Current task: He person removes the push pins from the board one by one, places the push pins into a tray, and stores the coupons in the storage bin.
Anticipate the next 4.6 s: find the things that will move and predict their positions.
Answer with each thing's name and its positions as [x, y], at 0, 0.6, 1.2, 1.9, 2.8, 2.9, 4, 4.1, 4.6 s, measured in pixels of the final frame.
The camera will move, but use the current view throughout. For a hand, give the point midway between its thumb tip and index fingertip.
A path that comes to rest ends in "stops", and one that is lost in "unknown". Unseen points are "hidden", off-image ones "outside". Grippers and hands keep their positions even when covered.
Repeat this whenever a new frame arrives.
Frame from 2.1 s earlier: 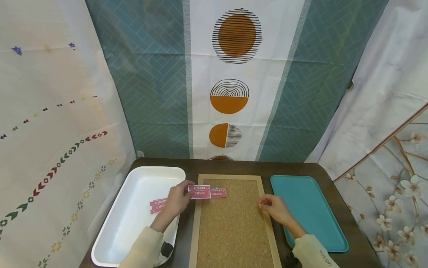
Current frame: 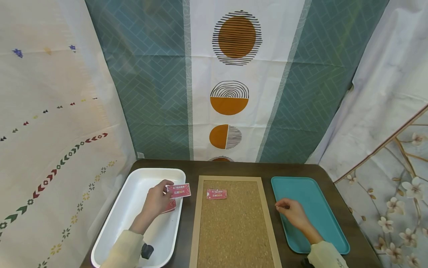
pink coupon: [179, 191] [170, 192] [164, 195] [163, 203] [163, 207] stops
left hand: [170, 189] [161, 190] [155, 193] [153, 201] [157, 197] [158, 196] [180, 186] [182, 186] [189, 187]
right hand: [275, 208] [279, 209] [282, 209] [283, 213] [280, 210] [279, 209] [257, 204] [256, 204] [250, 204]

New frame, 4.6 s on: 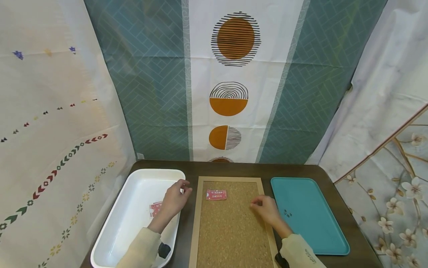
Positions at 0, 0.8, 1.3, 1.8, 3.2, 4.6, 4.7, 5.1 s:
left hand: [188, 187] [195, 188] [198, 188] [199, 188] [203, 191] [208, 191] stops
right hand: [249, 205] [241, 204] [236, 201] [233, 200] [223, 194] [214, 192] stops

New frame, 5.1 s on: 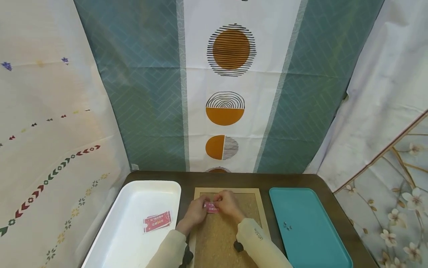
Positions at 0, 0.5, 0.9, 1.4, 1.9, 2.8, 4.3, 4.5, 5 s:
small metal push pin: hidden hidden [214, 202] [214, 202] [214, 202] [214, 202] [226, 203] [229, 204] [232, 205]
right hand: [212, 203] [212, 203] [211, 203] [212, 204] [211, 204] [211, 203] [224, 204] [226, 206] [230, 206]

